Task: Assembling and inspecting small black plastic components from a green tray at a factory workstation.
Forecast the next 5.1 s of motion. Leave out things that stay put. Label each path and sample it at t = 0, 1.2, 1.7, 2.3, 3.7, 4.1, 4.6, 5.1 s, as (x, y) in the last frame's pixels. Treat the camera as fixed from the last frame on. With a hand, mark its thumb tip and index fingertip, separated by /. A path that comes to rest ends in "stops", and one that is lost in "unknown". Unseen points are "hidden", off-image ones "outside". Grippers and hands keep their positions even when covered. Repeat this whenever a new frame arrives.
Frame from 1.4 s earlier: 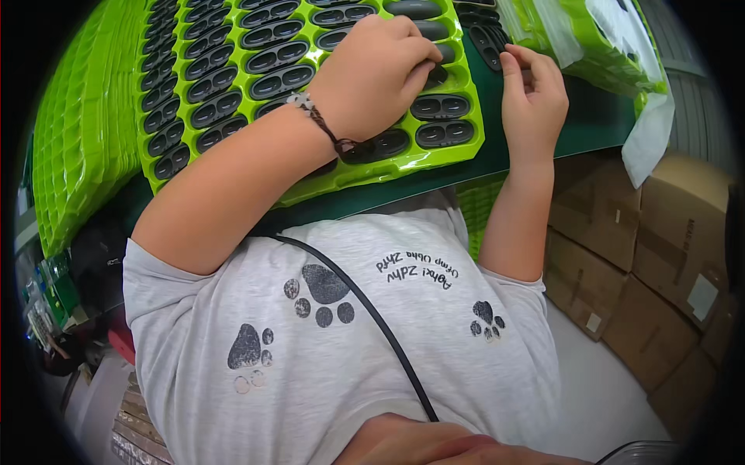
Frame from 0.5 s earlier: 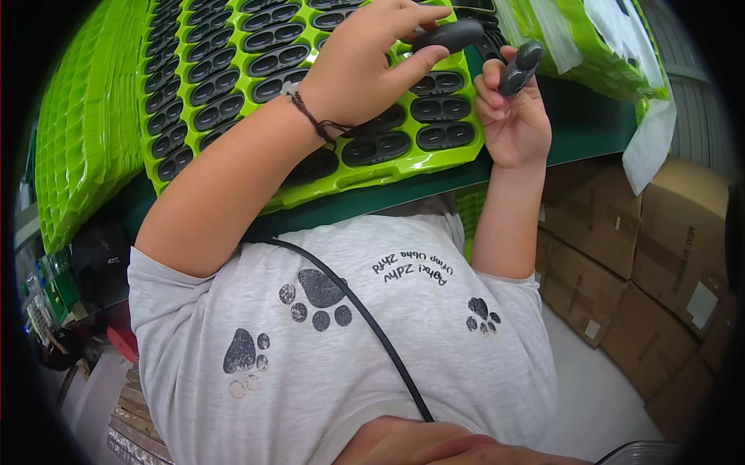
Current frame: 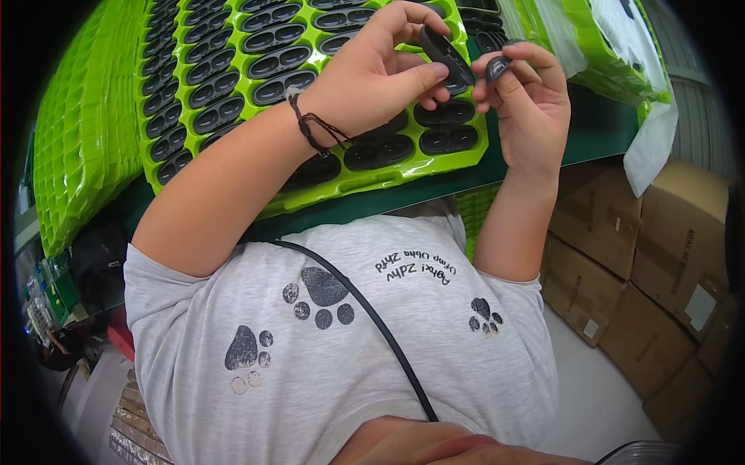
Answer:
black oval case shell: (446, 58) (443, 75) (435, 79) (436, 75) (481, 162) (437, 57) (433, 70) (433, 70)
black two-cavity insert: (498, 69) (453, 80) (442, 88) (443, 81) hidden hidden (433, 69) (433, 69)
black two-cavity insert: hidden hidden hidden hidden (542, 72) (542, 72) (521, 56) (570, 110)
left hand: (444, 75)/(451, 33) (441, 62)/(449, 56) (443, 64)/(456, 61) (449, 75)/(453, 67) (468, 202)/(489, 154) (432, 71)/(439, 50) (430, 79)/(444, 65) (416, 53)/(428, 27)
right hand: (495, 73)/(496, 45) (462, 76)/(464, 69) (463, 78)/(472, 73) (456, 79)/(456, 77) (468, 190)/(517, 159) (492, 84)/(504, 73) (498, 77)/(504, 65) (552, 95)/(563, 107)

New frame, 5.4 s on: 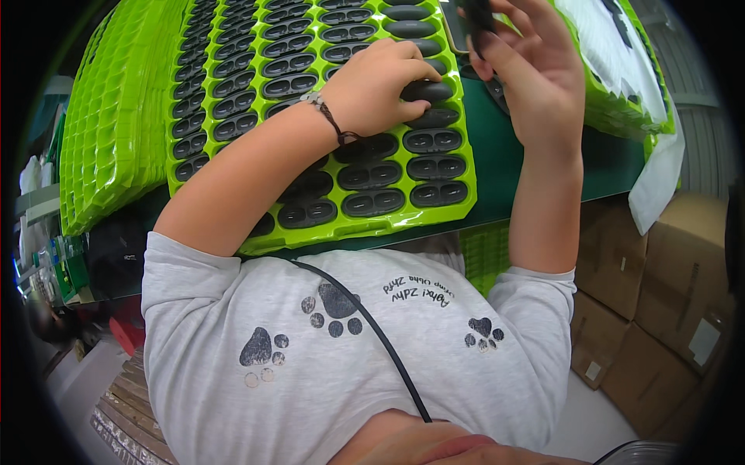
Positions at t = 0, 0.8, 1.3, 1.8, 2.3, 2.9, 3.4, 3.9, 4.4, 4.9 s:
black oval case shell: (427, 91) (406, 30) (403, 41) (400, 43) (405, 39) (400, 21) (404, 40) (412, 42) (416, 38) (405, 23)
black two-cavity insert: (477, 21) (399, 9) (403, 26) (407, 33) (412, 30) (405, 11) (407, 33) (409, 33) (411, 28) (401, 15)
left hand: (420, 101)/(437, 76) (397, 39)/(407, 14) (389, 34)/(402, 27) (392, 34)/(404, 29) (390, 27)/(405, 22) (378, 11)/(398, 0) (391, 22)/(412, 9) (399, 30)/(419, 3) (421, 49)/(428, 7) (395, 17)/outside
right hand: (521, 50)/outside (418, 39)/(428, 17) (413, 39)/(414, 39) (421, 39)/(426, 39) (429, 32)/(435, 30) (396, 37)/outside (394, 42)/(402, 27) (394, 49)/(413, 38) (407, 40)/(409, 22) (399, 38)/(401, 12)

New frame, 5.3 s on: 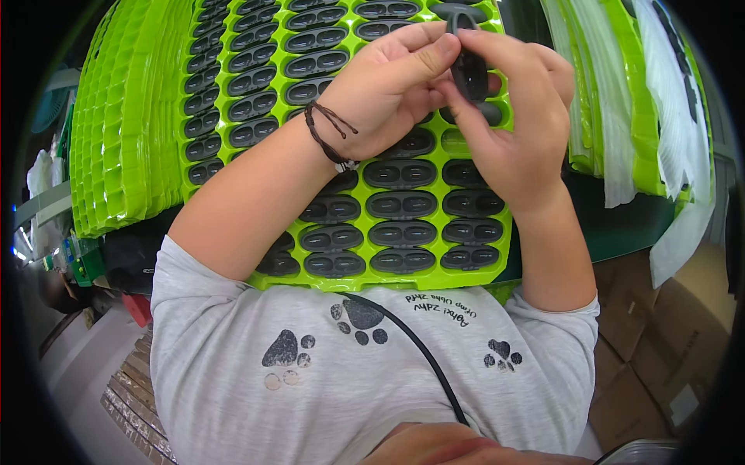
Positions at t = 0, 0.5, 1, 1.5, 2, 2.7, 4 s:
black oval case shell: (468, 60) (458, 66) (464, 75) (468, 61) (502, 106) (471, 141) (471, 141)
black two-cavity insert: (469, 65) (459, 72) (464, 81) (470, 67) (502, 106) (471, 141) (471, 141)
black oval case shell: (488, 113) (488, 113) (488, 113) (488, 113) (483, 112) (477, 112) (462, 65)
black two-cavity insert: hidden hidden hidden hidden (557, 149) (546, 158) (517, 91)
left hand: (449, 37)/(476, 41) (438, 30)/(481, 47) (440, 38)/(488, 36) (449, 27)/(482, 21) (492, 102)/(513, 67) (462, 127)/(466, 108) (464, 84)/(468, 43)
right hand: (463, 85)/(465, 49) (443, 69)/(456, 51) (437, 75)/(460, 61) (446, 87)/(458, 47) (552, 182)/(565, 163) (547, 177)/(557, 166) (518, 107)/(507, 43)

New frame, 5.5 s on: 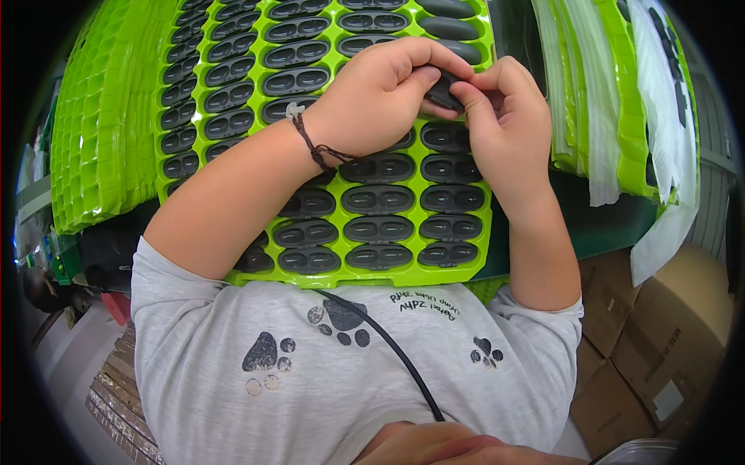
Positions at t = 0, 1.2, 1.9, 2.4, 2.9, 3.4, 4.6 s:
black oval case shell: (442, 88) (463, 110) stops
black two-cavity insert: (446, 92) (463, 110) stops
black oval case shell: (469, 82) (469, 82) (462, 73) (484, 57) (470, 89) (462, 89) (471, 87)
black two-cavity insert: hidden (521, 143) (529, 128) (556, 124) (522, 102) (472, 93) hidden
left hand: (440, 73)/(469, 71) (442, 99)/(451, 86) (444, 86)/(464, 55) (451, 39)/(478, 7) (455, 98)/(471, 47) (458, 93)/(471, 69) (481, 94)/(484, 92)
right hand: (458, 91)/(470, 94) (542, 153)/(540, 149) (534, 133)/(544, 132) (569, 97)/(545, 87) (544, 94)/(535, 77) (483, 103)/(497, 81) (494, 104)/(492, 94)

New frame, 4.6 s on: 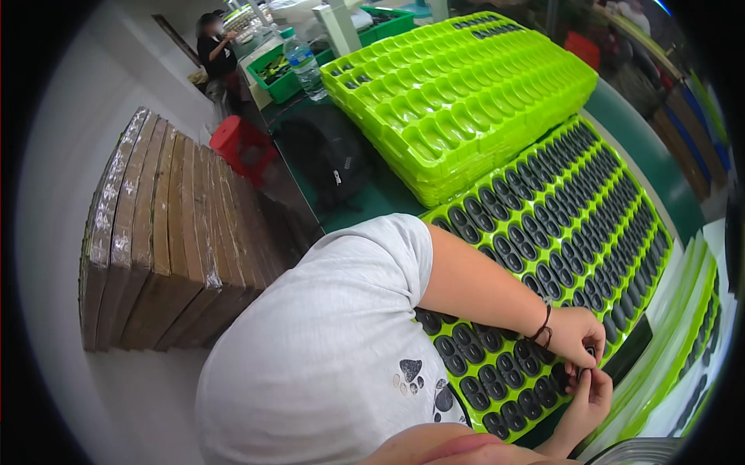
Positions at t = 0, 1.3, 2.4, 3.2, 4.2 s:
black oval case shell: (588, 358) (590, 355) (599, 337) (586, 342) hidden
black oval case shell: (610, 346) (610, 346) (610, 346) (606, 346) (616, 372)
black two-cavity insert: hidden hidden (589, 379) (615, 387) (602, 363)
left hand: (591, 365)/(592, 366) (595, 359)/(594, 365) (599, 328)/(605, 321) (590, 335)/(605, 322) (602, 363)/(616, 356)
right hand: (586, 375)/(590, 369) (594, 365)/(591, 365) (588, 397)/(592, 385) (624, 389)/(622, 389) (608, 368)/(611, 369)

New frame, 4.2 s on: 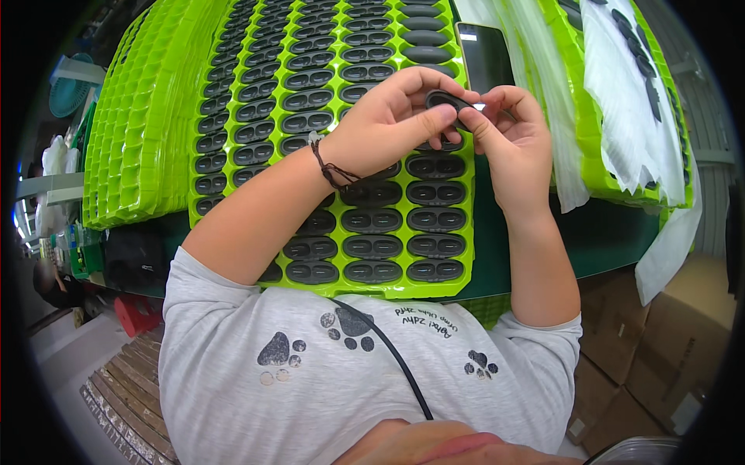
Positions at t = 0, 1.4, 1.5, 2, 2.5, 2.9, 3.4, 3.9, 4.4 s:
black oval case shell: (448, 107) (467, 107) (468, 107) (459, 106) (461, 115) (464, 121) (459, 106) (468, 108) (474, 94)
black two-cavity insert: (454, 113) hidden hidden hidden hidden (465, 120) (462, 109) (471, 109) hidden
left hand: (448, 114)/(461, 91) (462, 117)/(469, 110) (462, 123)/(472, 114) (460, 115)/(466, 107) (458, 108)/(463, 112) (457, 107)/(465, 107) (454, 96)/(458, 91) (458, 97)/(454, 92) (472, 119)/(468, 93)
right hand: (469, 110)/(477, 106) (478, 122)/(475, 112) (480, 120)/(477, 111) (481, 117)/(476, 110) (479, 116)/(478, 117) (477, 109)/(480, 111) (479, 106)/(474, 104) (476, 113)/(479, 99) (501, 105)/(499, 93)

